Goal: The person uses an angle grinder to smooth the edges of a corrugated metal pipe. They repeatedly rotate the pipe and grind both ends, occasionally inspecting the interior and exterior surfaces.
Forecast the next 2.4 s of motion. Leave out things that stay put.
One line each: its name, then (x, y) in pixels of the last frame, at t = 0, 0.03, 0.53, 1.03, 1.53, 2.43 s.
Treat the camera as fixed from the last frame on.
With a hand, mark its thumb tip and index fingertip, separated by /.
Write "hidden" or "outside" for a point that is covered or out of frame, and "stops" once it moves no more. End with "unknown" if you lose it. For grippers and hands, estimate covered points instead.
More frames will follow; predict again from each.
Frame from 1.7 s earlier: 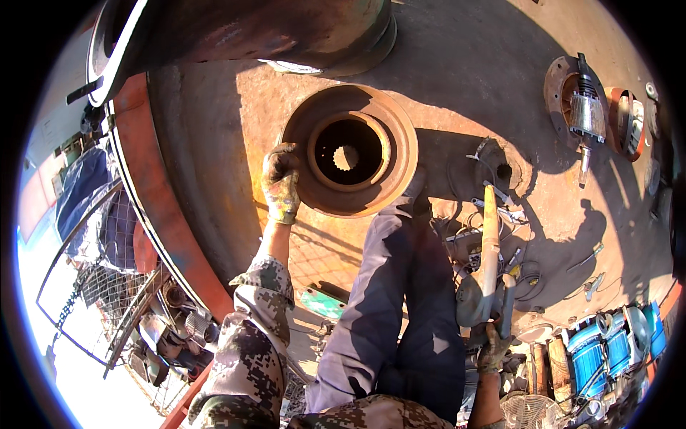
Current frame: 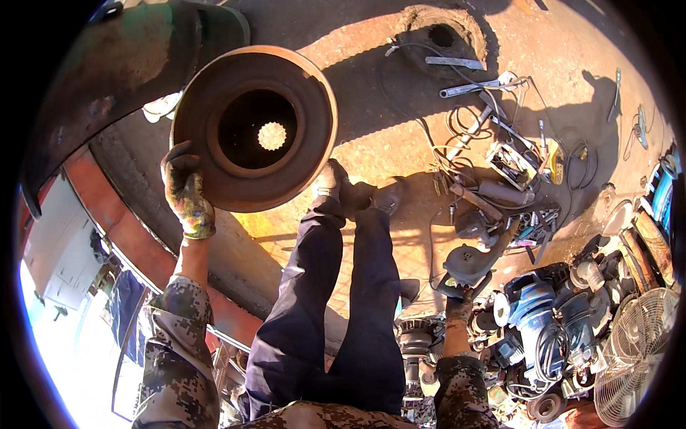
rusty corrugated metal pipe: (255, 129) (248, 134) (259, 146) (258, 140) (252, 146) (228, 167)
grey-headed long tool (angle grinder): (472, 262) (464, 259) (460, 241) (436, 243) stops
left hand: (195, 180)/(193, 165) (192, 183)/(191, 168) (209, 197)/(210, 182) (240, 174)/(240, 167) (229, 186)/(228, 180) (211, 192)/(205, 185)
right hand: (470, 286)/(481, 275) (465, 284)/(476, 274) (447, 257)/(443, 253) (303, 192)/(298, 165) (291, 197)/(294, 183) (264, 207)/(266, 197)

